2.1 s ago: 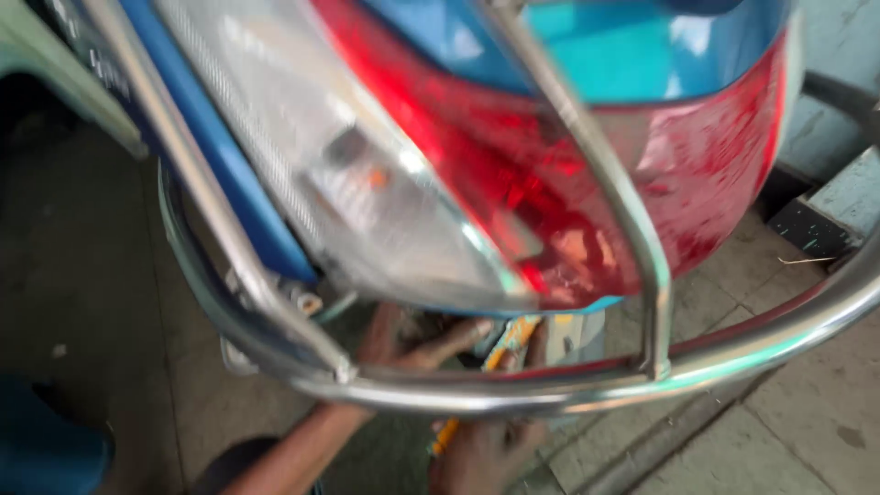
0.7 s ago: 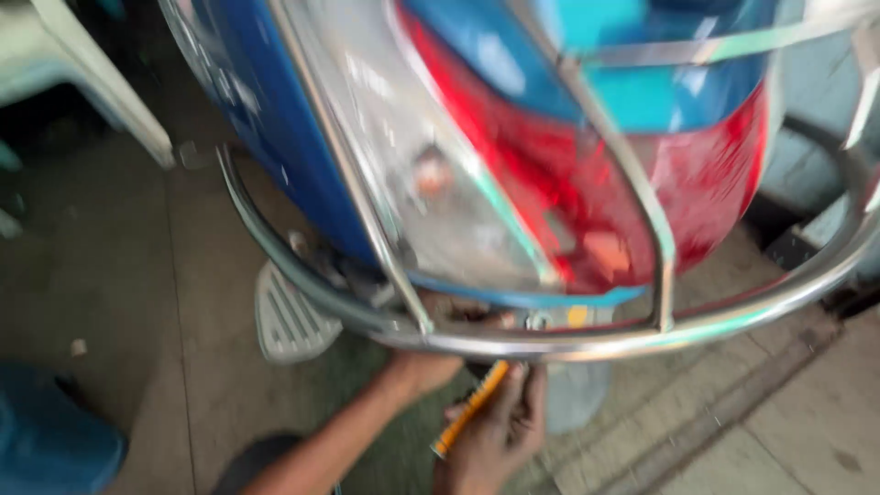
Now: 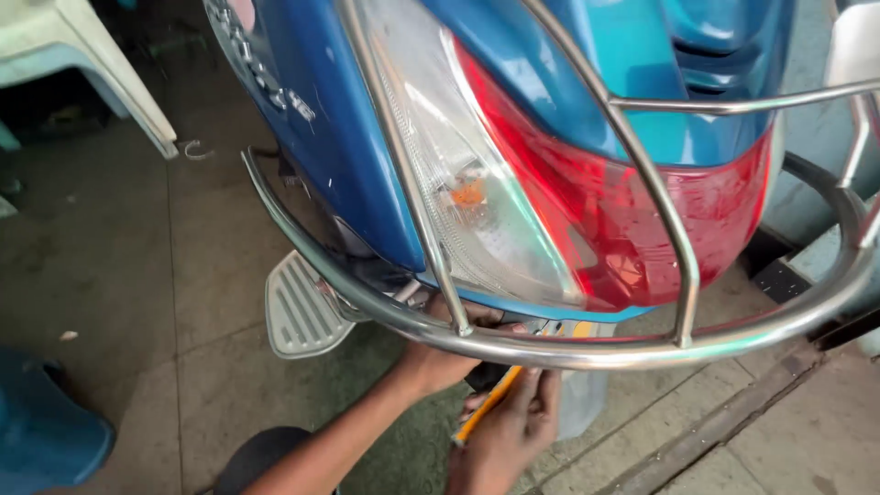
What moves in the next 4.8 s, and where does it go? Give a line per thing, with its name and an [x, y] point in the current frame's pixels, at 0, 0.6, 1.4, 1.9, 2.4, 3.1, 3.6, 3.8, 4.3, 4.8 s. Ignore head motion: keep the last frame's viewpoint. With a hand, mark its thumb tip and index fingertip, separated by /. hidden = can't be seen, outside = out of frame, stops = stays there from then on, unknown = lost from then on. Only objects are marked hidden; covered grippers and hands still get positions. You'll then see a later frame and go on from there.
orange hacksaw blade: [507, 378] [504, 396] [506, 399] [505, 405] [490, 395] [501, 392] [504, 405] [493, 387] [498, 370] [530, 349]
left hand: [516, 342]/[504, 334] [518, 342]/[513, 337] [510, 332]/[506, 316] [514, 333]/[501, 327] [515, 331]/[507, 311] [512, 326]/[502, 311] [507, 325]/[500, 306] [508, 324]/[498, 306] [510, 323]/[490, 321] [485, 396]/[490, 383]
right hand: [533, 373]/[544, 346] [524, 382]/[538, 359] [527, 384]/[528, 365] [519, 382]/[532, 361] [523, 381]/[531, 358] [528, 372]/[549, 345] [525, 382]/[549, 351] [516, 402]/[531, 381] [527, 369]/[551, 344] [543, 346]/[571, 319]

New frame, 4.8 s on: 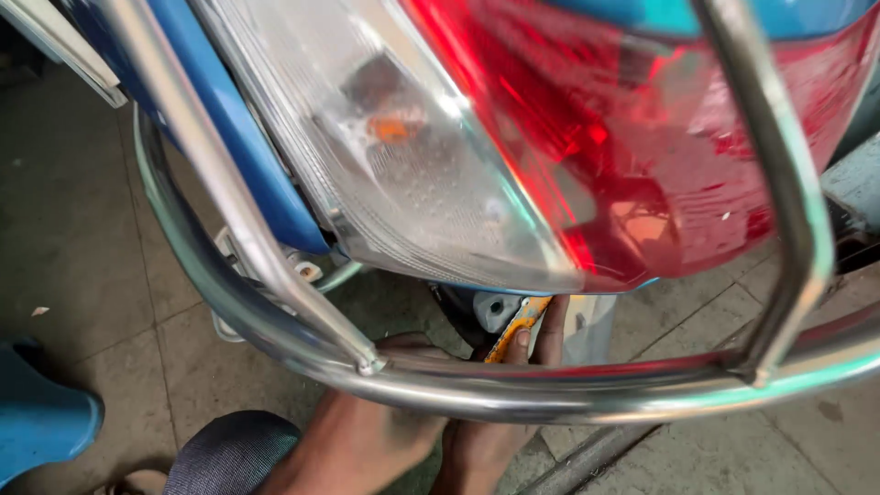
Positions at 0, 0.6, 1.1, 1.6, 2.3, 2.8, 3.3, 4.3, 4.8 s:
orange hacksaw blade: [512, 334] [506, 316] [513, 311] [516, 313] [515, 306] [516, 306] [527, 307] [501, 319] [513, 308]
left hand: [455, 396]/[461, 380] [456, 384]/[453, 349] [451, 368]/[452, 336] [472, 410]/[475, 345] [463, 380]/[465, 335] [458, 377]/[459, 371] [454, 406]/[463, 337] [432, 356]/[457, 347] [445, 356]/[445, 342]
right hand: [527, 333]/[565, 291] [514, 326]/[540, 303] [506, 346]/[475, 343] [518, 346]/[487, 349] [484, 362]/[475, 348] [588, 317]/[570, 330] [573, 288]/[602, 261] [599, 276]/[618, 248] [579, 277]/[584, 258]

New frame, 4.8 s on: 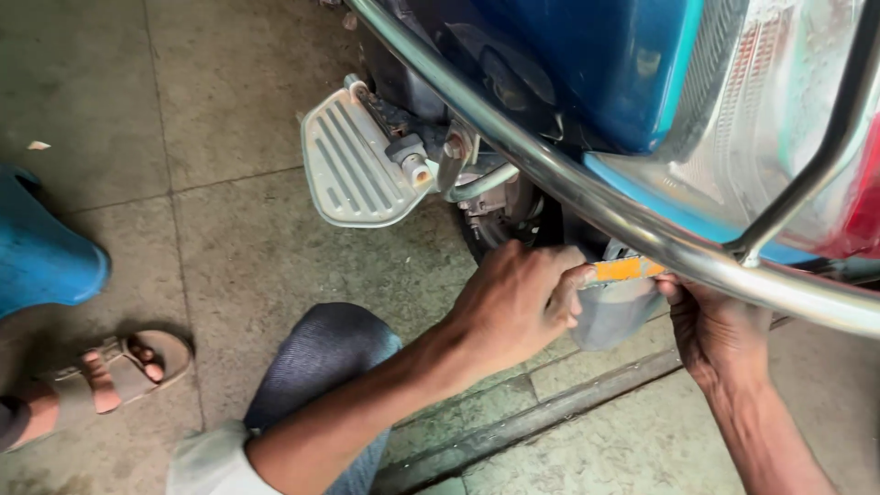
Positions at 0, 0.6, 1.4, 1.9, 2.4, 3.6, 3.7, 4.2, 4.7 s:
orange hacksaw blade: [630, 268] [610, 279] [629, 312] [602, 300] [595, 305] [623, 291] [630, 290] [606, 335] [593, 261]
left hand: [577, 293]/[573, 282] [579, 336]/[591, 324] [563, 340]/[553, 340] [627, 270]/[623, 239] [616, 268]/[612, 249] [619, 269]/[612, 248] [605, 255]/[601, 232] [576, 258]/[578, 225] [589, 235]/[582, 220]
right hand: [684, 257]/[689, 243] [696, 226]/[707, 214] [612, 328]/[602, 316] [618, 306]/[653, 284] [632, 296]/[661, 269] [677, 279]/[690, 252] [677, 285]/[690, 259] [616, 337]/[625, 317] [562, 302]/[609, 270]

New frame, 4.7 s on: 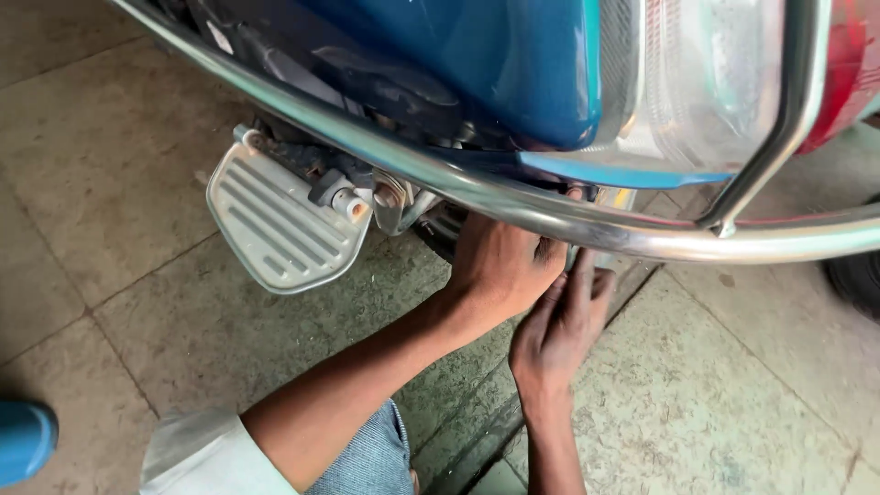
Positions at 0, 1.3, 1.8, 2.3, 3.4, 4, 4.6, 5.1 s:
orange hacksaw blade: [580, 237] [625, 303] [649, 281] [608, 246] hidden [592, 244] [611, 226] [598, 232]
left hand: [572, 218]/[559, 204] [604, 239]/[564, 221] [613, 236]/[585, 194] [583, 220]/[589, 218] [559, 197]/[565, 177] [568, 210]/[570, 207] [582, 240]/[588, 228] [584, 234]/[572, 249]
right hand: [566, 280]/[597, 240] [615, 313]/[631, 302] [605, 297]/[668, 285] [545, 274]/[614, 257] [545, 279]/[566, 267] [557, 294]/[598, 254] [570, 298]/[611, 261] [576, 299]/[603, 263]

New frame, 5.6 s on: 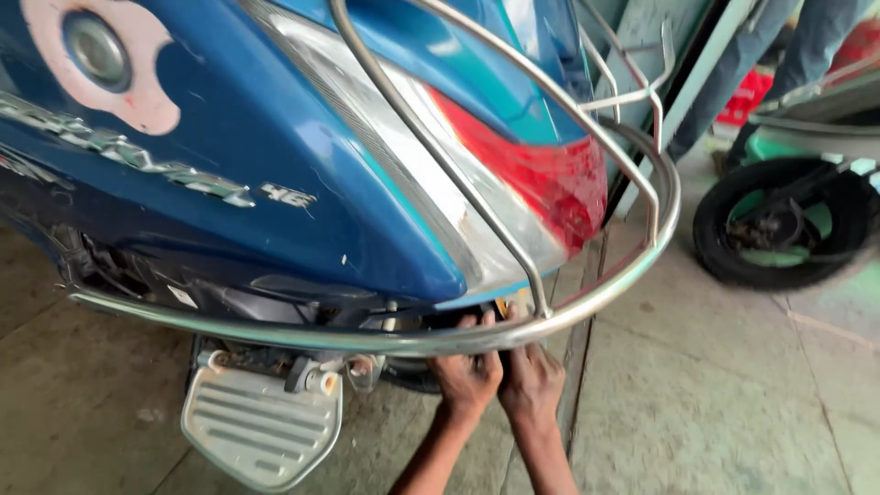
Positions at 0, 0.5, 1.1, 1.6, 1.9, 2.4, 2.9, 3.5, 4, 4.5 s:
orange hacksaw blade: [503, 311] [503, 320] [521, 325] [538, 330] [502, 339] [503, 340] hidden hidden [500, 328] hidden
left hand: [491, 322]/[487, 336] [490, 318]/[487, 332] [489, 314]/[486, 331] [485, 322]/[482, 327] [478, 320]/[470, 310] [457, 325]/[453, 308] [439, 307]/[446, 304] [435, 310]/[440, 308] [475, 304]/[458, 323] [488, 301]/[473, 327]
right hand: [508, 356]/[516, 319] [514, 359]/[518, 331] [536, 348]/[556, 318] [530, 357]/[538, 338] [498, 375]/[522, 328] [495, 371]/[516, 325] [496, 356]/[502, 303] [472, 356]/[476, 310] [451, 354]/[468, 305] [504, 394]/[513, 347]

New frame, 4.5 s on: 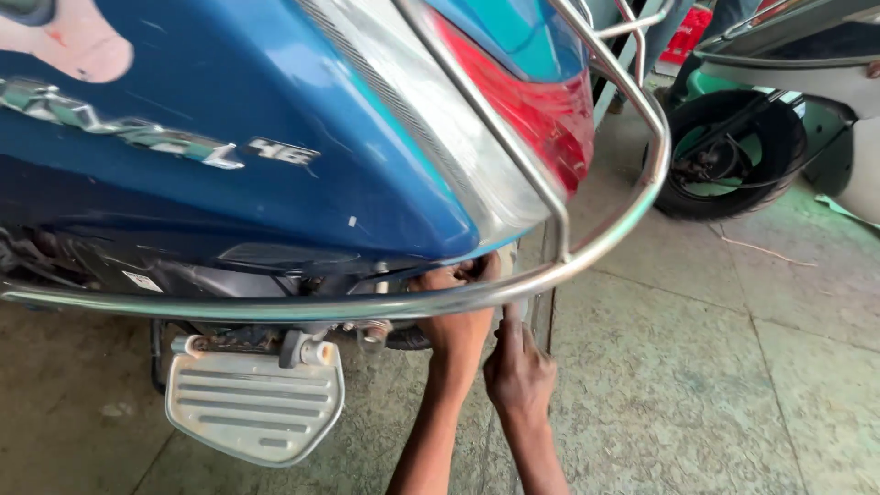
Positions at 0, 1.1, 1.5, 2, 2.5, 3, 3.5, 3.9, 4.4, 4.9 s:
orange hacksaw blade: hidden [502, 259] [496, 264] [488, 269] [481, 275] [490, 287] [479, 299] [490, 301] [483, 296] [484, 282]
left hand: [497, 251]/[483, 278] [510, 282]/[494, 283] [538, 293]/[524, 285] [537, 345]/[496, 300] [504, 352]/[476, 336] [495, 355]/[460, 319] [486, 363]/[455, 351] [484, 369]/[457, 360] [476, 357]/[458, 350] [482, 360]/[456, 359]
right hand: [509, 341]/[517, 295] [509, 315]/[495, 315] [521, 300]/[493, 309] [482, 329]/[491, 315] [495, 314]/[495, 311] [511, 342]/[519, 317] [482, 306]/[497, 264] [485, 319]/[509, 272] [469, 321]/[492, 265] [480, 331]/[492, 315]

